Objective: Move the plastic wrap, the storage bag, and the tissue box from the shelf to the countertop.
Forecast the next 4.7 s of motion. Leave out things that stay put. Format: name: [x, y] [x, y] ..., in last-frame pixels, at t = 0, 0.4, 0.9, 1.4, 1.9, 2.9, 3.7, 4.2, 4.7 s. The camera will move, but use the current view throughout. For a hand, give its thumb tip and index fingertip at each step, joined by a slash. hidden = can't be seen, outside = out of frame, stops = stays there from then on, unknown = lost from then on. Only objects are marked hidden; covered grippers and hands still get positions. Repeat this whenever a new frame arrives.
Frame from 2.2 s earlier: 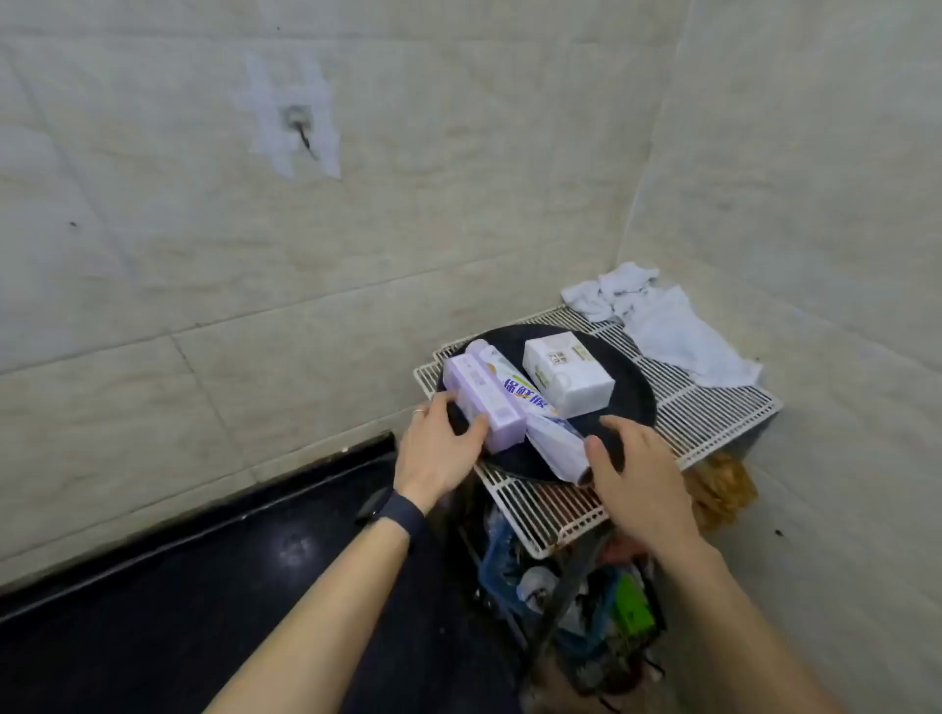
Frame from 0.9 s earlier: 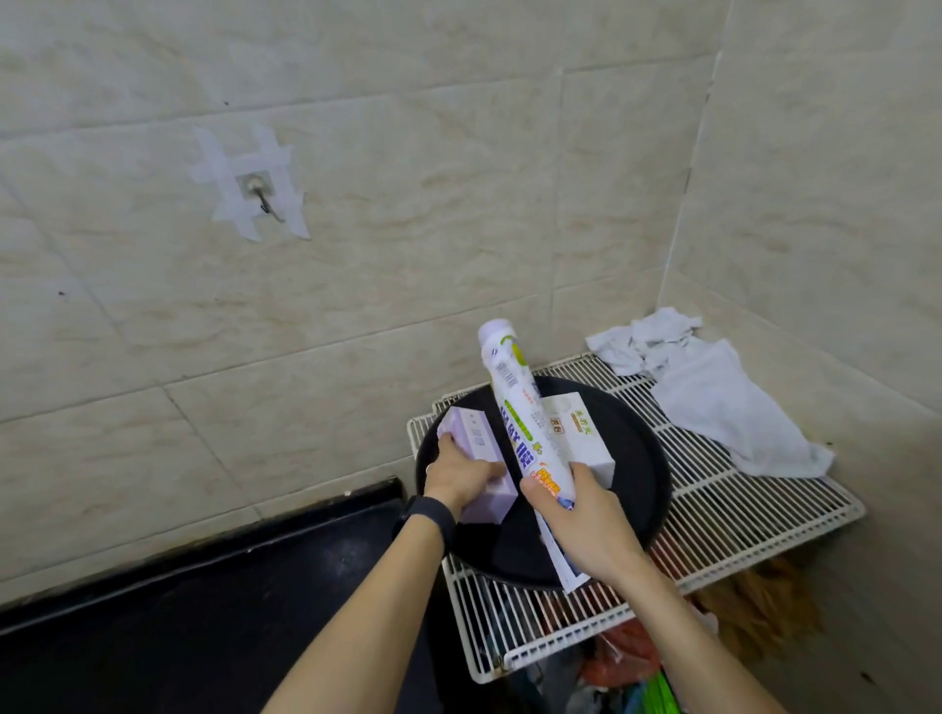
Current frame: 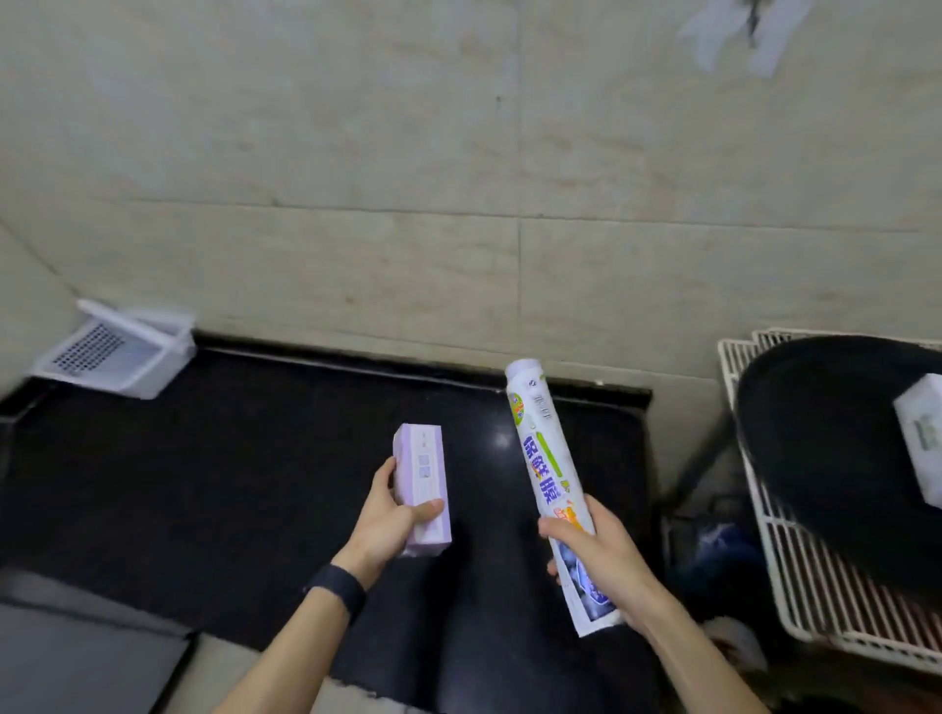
purple storage bag box: [422, 486] [368, 524] [361, 528] [362, 497] [368, 506] [368, 506] [368, 506] [366, 516] [342, 521]
thick plastic wrap roll: [558, 486] [428, 533] [386, 531] [398, 509] [398, 509] [398, 509] [398, 509] [398, 509] [379, 532]
printed plastic wrap packaging sleeve: [561, 496] [429, 539] [387, 536] [398, 514] [398, 514] [398, 514] [398, 514] [398, 514] [380, 536]
white rectangular tissue box: [923, 437] [923, 437] [923, 437] [923, 437] [923, 437] outside [490, 511] [484, 537] [487, 540]
left hand: [443, 508]/[401, 461] [367, 550]/[354, 504] [358, 547]/[365, 523] [384, 523]/[376, 476] [681, 484]/[683, 435] [873, 486]/[863, 436] [392, 521]/[375, 491] [373, 560]/[346, 502] [343, 560]/[321, 503]
right hand: [541, 529]/[549, 518] [416, 560]/[447, 561] [368, 567]/[418, 542] [401, 572]/[441, 536] [756, 528]/[766, 495] [925, 474]/outside [466, 547]/[511, 488] [451, 579]/[486, 523] [370, 543]/[411, 499]

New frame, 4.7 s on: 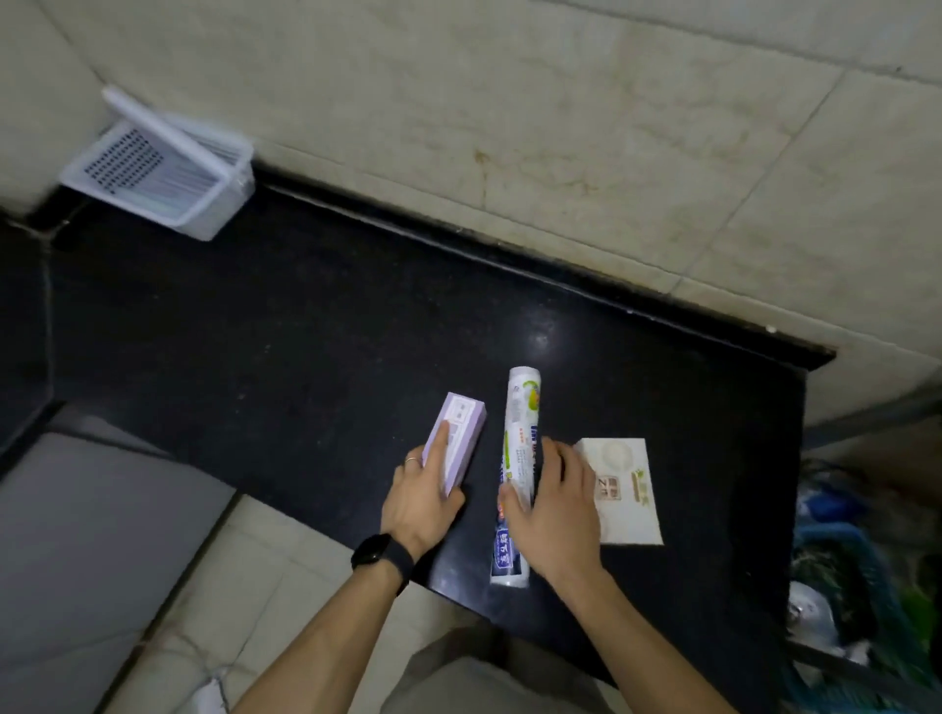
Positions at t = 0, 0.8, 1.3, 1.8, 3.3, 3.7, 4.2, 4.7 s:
purple storage bag box: [455, 440] [187, 505] outside outside [11, 256] stops
thick plastic wrap roll: [518, 474] [352, 476] outside outside [71, 264] stops
printed plastic wrap packaging sleeve: [518, 478] [358, 482] [3, 395] outside [72, 267] stops
left hand: [460, 486]/[438, 420] [214, 548]/[132, 501] outside outside outside [151, 313]/[183, 269] [415, 552]/[460, 480] [516, 498]/[533, 453]
right hand: [504, 482]/[550, 438] [351, 516]/[372, 469] outside/[28, 371] outside/[2, 270] [18, 241]/[58, 219] [149, 343]/[202, 311] [440, 682]/[512, 647] [577, 545]/[616, 528]

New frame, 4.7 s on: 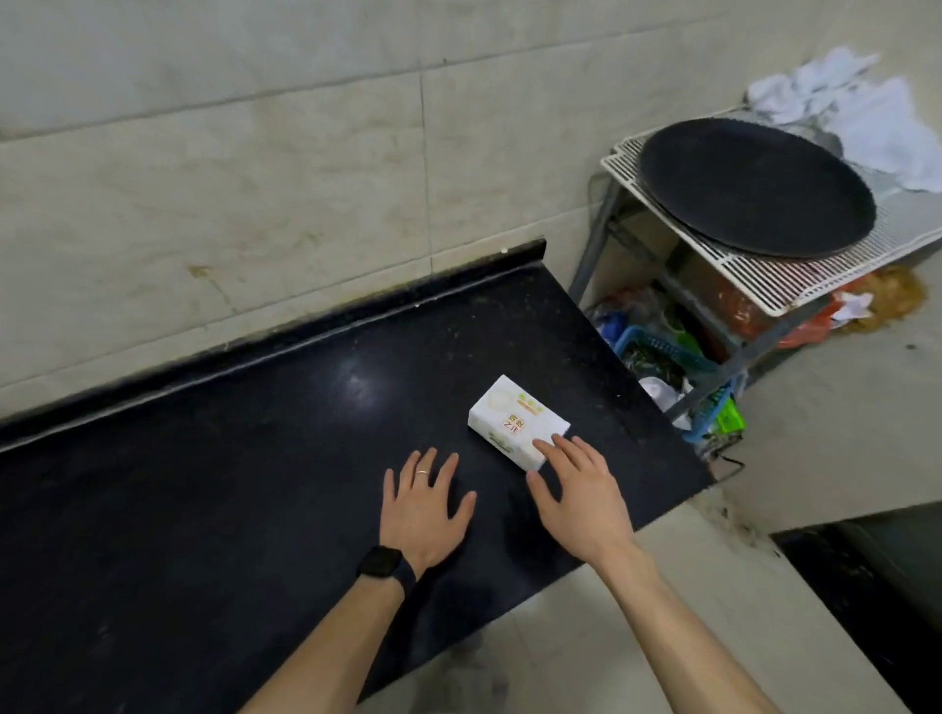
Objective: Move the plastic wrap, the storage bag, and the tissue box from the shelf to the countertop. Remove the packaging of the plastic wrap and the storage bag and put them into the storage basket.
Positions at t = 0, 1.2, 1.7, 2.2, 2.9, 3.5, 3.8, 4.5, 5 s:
white rectangular tissue box: [518, 423] [428, 446] outside outside outside outside outside outside outside
left hand: [470, 489]/[450, 450] [385, 529]/[346, 490] outside outside outside outside outside outside outside
right hand: [533, 471]/[542, 438] [442, 485]/[422, 413] outside outside outside outside outside outside outside

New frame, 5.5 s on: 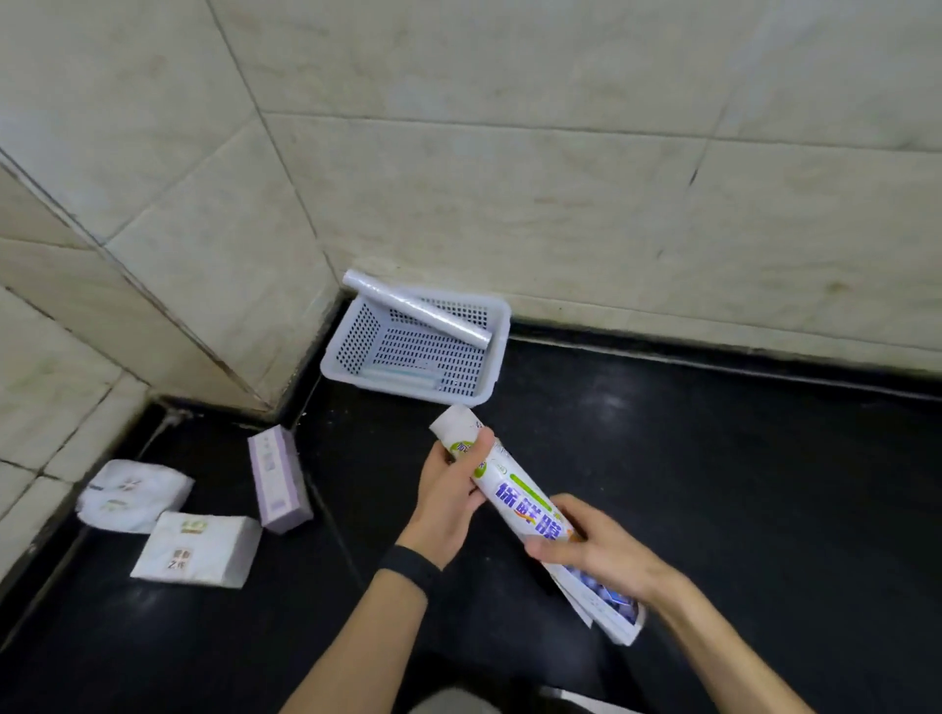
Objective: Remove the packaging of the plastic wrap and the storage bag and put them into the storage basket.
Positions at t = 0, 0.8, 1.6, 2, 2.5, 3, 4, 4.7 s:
purple storage bag box: [278, 478] [278, 478] [278, 478] [278, 478] [278, 478] [278, 478] [278, 478] [272, 446]
thick plastic wrap roll: [530, 515] [516, 485] [441, 497] [478, 520] [464, 481] [388, 386] [396, 317] [413, 324]
printed plastic wrap packaging sleeve: [540, 526] [590, 571] [645, 545] [639, 555] [656, 497] stops
left hand: [492, 435]/[486, 431] [453, 387]/[469, 400] [355, 425]/[346, 442] [392, 431]/[404, 447] [447, 444]/[428, 439] [378, 355]/[372, 353] [356, 358]/[325, 342] [305, 440]/[260, 423]
right hand: [525, 545]/[531, 520] [555, 581]/[556, 565] [619, 551]/[642, 523] [585, 532]/[596, 514] [510, 556]/[517, 513] [420, 433]/[430, 385] [428, 347]/[437, 317] [424, 404]/[435, 371]

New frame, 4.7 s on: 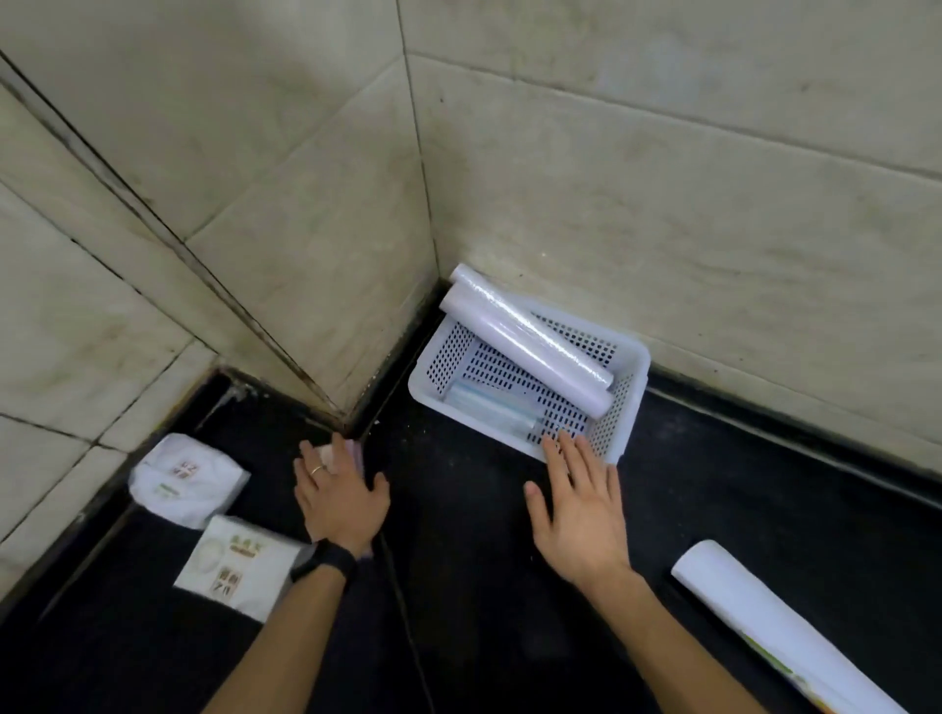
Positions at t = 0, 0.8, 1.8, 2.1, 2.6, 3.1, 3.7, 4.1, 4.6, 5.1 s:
purple storage bag box: [340, 464] [583, 586] [667, 694] [615, 691] [645, 689] [646, 667] [648, 679] [638, 656] [628, 675] [612, 608]
left hand: [379, 472]/[331, 438] [572, 653]/[589, 568] outside/[706, 664] outside/[693, 692] outside/[678, 709] outside/[705, 701] outside outside/[706, 675] outside/[721, 691] outside/[712, 671]
right hand: [536, 480]/[553, 434] [660, 643]/[658, 570] outside outside outside outside outside outside outside outside

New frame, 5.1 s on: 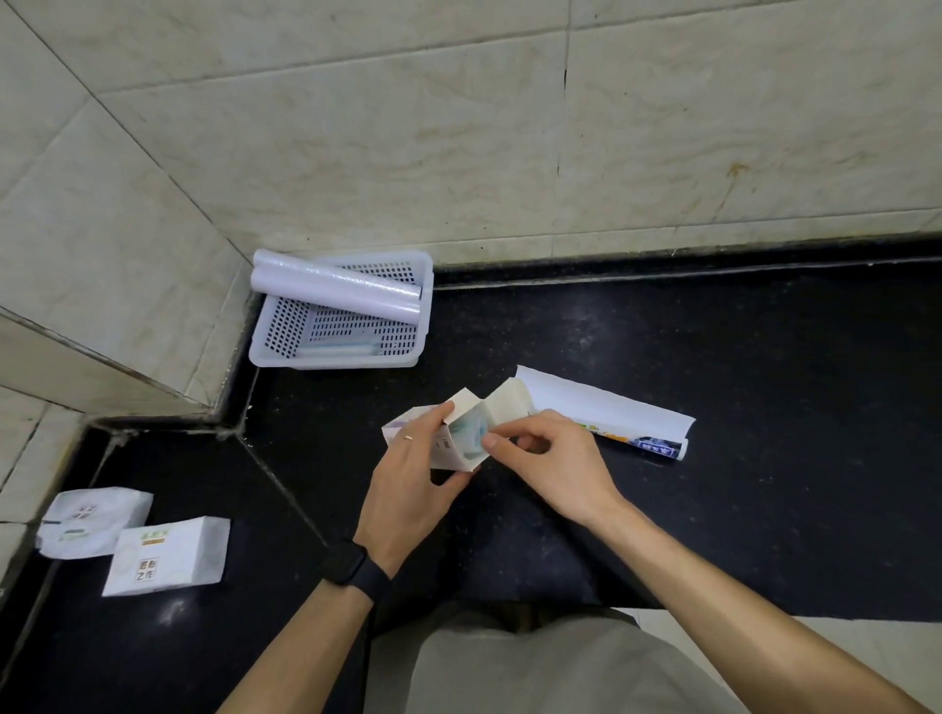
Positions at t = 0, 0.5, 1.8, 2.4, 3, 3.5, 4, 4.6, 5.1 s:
purple storage bag box: [446, 434] [435, 431] [468, 482] [468, 482] [468, 482] hidden hidden hidden hidden
thick plastic wrap roll: [336, 293] [336, 293] [336, 293] [336, 293] [336, 293] [336, 293] [336, 293] [320, 290] [330, 242]
folded clear zip storage bags: [471, 433] [477, 428] [554, 433] [434, 416] [342, 337] [384, 353] stops
left hand: [472, 471]/[448, 404] [471, 470]/[459, 404] [481, 424]/[490, 398] [401, 398]/[396, 394] [277, 308]/[279, 304] [282, 348]/[251, 333] [289, 352]/[258, 336] [287, 351]/[257, 335] [300, 311]/[283, 305]
right hand: [487, 436]/[490, 435] [464, 422]/[475, 459] [600, 446]/[607, 473] [443, 366]/[449, 346] [353, 323]/[352, 321] [386, 337]/[389, 336] [374, 329]/[380, 319] [348, 313]/[367, 283] [353, 280]/[360, 250]

